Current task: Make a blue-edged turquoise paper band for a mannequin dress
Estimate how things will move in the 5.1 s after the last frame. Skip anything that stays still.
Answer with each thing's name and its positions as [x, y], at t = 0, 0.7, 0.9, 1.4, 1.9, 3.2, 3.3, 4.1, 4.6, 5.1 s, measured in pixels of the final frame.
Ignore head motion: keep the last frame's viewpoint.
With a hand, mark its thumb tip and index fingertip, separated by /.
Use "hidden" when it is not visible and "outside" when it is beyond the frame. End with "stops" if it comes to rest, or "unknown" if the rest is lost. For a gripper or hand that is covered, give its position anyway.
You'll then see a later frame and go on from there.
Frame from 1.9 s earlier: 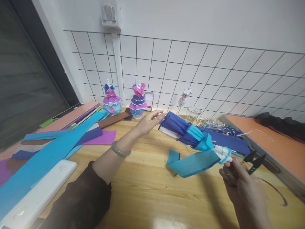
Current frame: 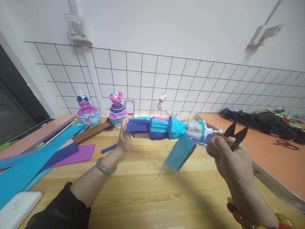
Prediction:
mini mannequin in tiered turquoise, navy, brown and purple paper dress: [167, 128] [152, 163] [146, 164] [135, 156] [133, 154] [131, 176] [130, 176] [130, 175] [137, 174] [138, 172]
yellow and green thread snips: [234, 139] [182, 124] [171, 125] [174, 139] [166, 162] [154, 181] [151, 182] [151, 183] [153, 178] [156, 174]
blue-edged turquoise paper strip: [180, 153] [174, 172] [169, 179] [165, 171] [138, 193] [178, 181] [177, 180] [176, 180] [176, 178] [177, 175]
left hand: [131, 125]/[135, 120] [153, 143]/[158, 133] [156, 153]/[161, 137] [143, 137]/[145, 135] [140, 136]/[142, 134] [146, 154]/[144, 151] [146, 154]/[143, 151] [144, 153]/[142, 150] [147, 150]/[144, 147] [148, 149]/[149, 144]
right hand: [212, 135]/[207, 133] [168, 132]/[183, 141] [158, 132]/[168, 140] [164, 143]/[163, 141] [158, 174]/[152, 164] [157, 165]/[148, 178] [154, 165]/[145, 176] [151, 168]/[142, 175] [156, 163]/[145, 168] [158, 160]/[148, 169]

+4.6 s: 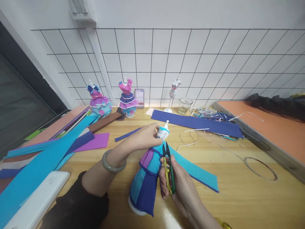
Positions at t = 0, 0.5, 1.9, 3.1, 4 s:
mini mannequin in tiered turquoise, navy, brown and purple paper dress: [151, 163] [153, 162] [156, 160] [138, 142] [144, 153]
yellow and green thread snips: [168, 168] [172, 165] [175, 162] [188, 144] [189, 135]
blue-edged turquoise paper strip: [195, 170] [198, 168] hidden [164, 155] [165, 132]
left hand: [161, 140]/[158, 136] [163, 139]/[163, 134] [163, 137]/[162, 132] [142, 120]/[144, 114] [151, 128]/[156, 119]
right hand: [172, 154]/[159, 158] [174, 151]/[163, 159] [176, 151]/[169, 166] [183, 148]/[184, 145] [183, 137]/[182, 134]

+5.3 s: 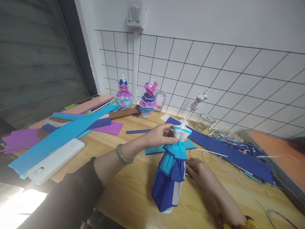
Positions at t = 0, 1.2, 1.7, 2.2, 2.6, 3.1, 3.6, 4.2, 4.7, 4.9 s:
mini mannequin in tiered turquoise, navy, brown and purple paper dress: [173, 163] [175, 155] [176, 149] [192, 150] [190, 151] [190, 150] [197, 133] [197, 129] stops
yellow and green thread snips: [187, 170] [194, 172] stops
left hand: [180, 141]/[180, 135] [191, 134]/[191, 134] [191, 130]/[196, 126] [189, 136]/[196, 125] [188, 134]/[196, 131] [187, 135]/[192, 135] [185, 131]/[190, 130] [189, 137]/[190, 139] [190, 134]/[191, 138] [193, 136]/[188, 139]
right hand: [184, 163]/[183, 170] [184, 140]/[183, 141] [185, 139]/[186, 140] [210, 129]/[208, 139] [207, 133]/[203, 137] [208, 132]/[213, 142] [209, 126]/[211, 131] [206, 126]/[207, 123] stops

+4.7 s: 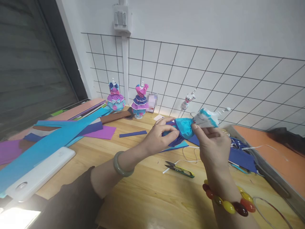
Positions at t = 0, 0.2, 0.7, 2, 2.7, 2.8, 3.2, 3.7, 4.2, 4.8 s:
mini mannequin in tiered turquoise, navy, brown and purple paper dress: [185, 128] [183, 129] [183, 129] [177, 128] [163, 136] [165, 139] [170, 153] stops
left hand: [179, 133]/[180, 137] [181, 135]/[177, 139] [180, 136]/[177, 139] [179, 133]/[180, 125] [172, 125]/[173, 124] [172, 125]/[174, 125] [179, 134]/[183, 135] [176, 132]/[181, 131] [177, 134]/[182, 135] [179, 134]/[181, 138]
right hand: [193, 124]/[195, 121] [191, 125]/[194, 122] [190, 126]/[193, 122] [190, 126]/[180, 125] [190, 129]/[178, 125] [191, 127]/[180, 125] [179, 132]/[174, 129] [183, 130]/[175, 127] [179, 134]/[177, 130] [179, 132]/[175, 130]

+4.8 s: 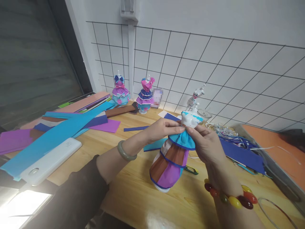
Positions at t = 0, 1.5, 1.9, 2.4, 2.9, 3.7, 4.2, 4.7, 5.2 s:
mini mannequin in tiered turquoise, navy, brown and purple paper dress: [177, 149] [189, 141] [188, 141] [192, 143] [193, 144] [187, 140] [186, 140] [183, 140] [175, 139]
left hand: [187, 130]/[188, 134] [183, 135]/[187, 135] [182, 133]/[183, 133] [184, 136]/[190, 132] [184, 135]/[191, 134] [180, 128]/[191, 125] [182, 134]/[183, 128] [182, 127]/[183, 131] [183, 128]/[179, 126]
right hand: [187, 129]/[183, 126] [202, 120]/[192, 119] [205, 120]/[195, 120] [214, 123]/[198, 119] [214, 122]/[200, 118] [199, 126]/[192, 121] [192, 127]/[188, 121] [193, 124]/[183, 122] unknown

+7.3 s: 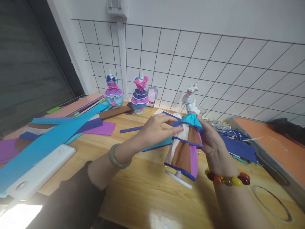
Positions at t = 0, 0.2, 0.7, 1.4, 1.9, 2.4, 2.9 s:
mini mannequin in tiered turquoise, navy, brown and purple paper dress: [187, 139] [189, 136] [188, 134] [180, 135] [171, 125] [155, 117] [156, 118]
left hand: [183, 130]/[180, 124] [183, 137]/[185, 129] [176, 131]/[178, 133] [177, 121]/[177, 115] [176, 122]/[176, 114] [157, 110]/[156, 105] [156, 111]/[155, 106]
right hand: [194, 115]/[187, 116] [201, 113]/[195, 113] [203, 113]/[197, 113] [193, 118]/[187, 117] [182, 126]/[177, 115] [168, 139]/[164, 139] [165, 149]/[161, 151]

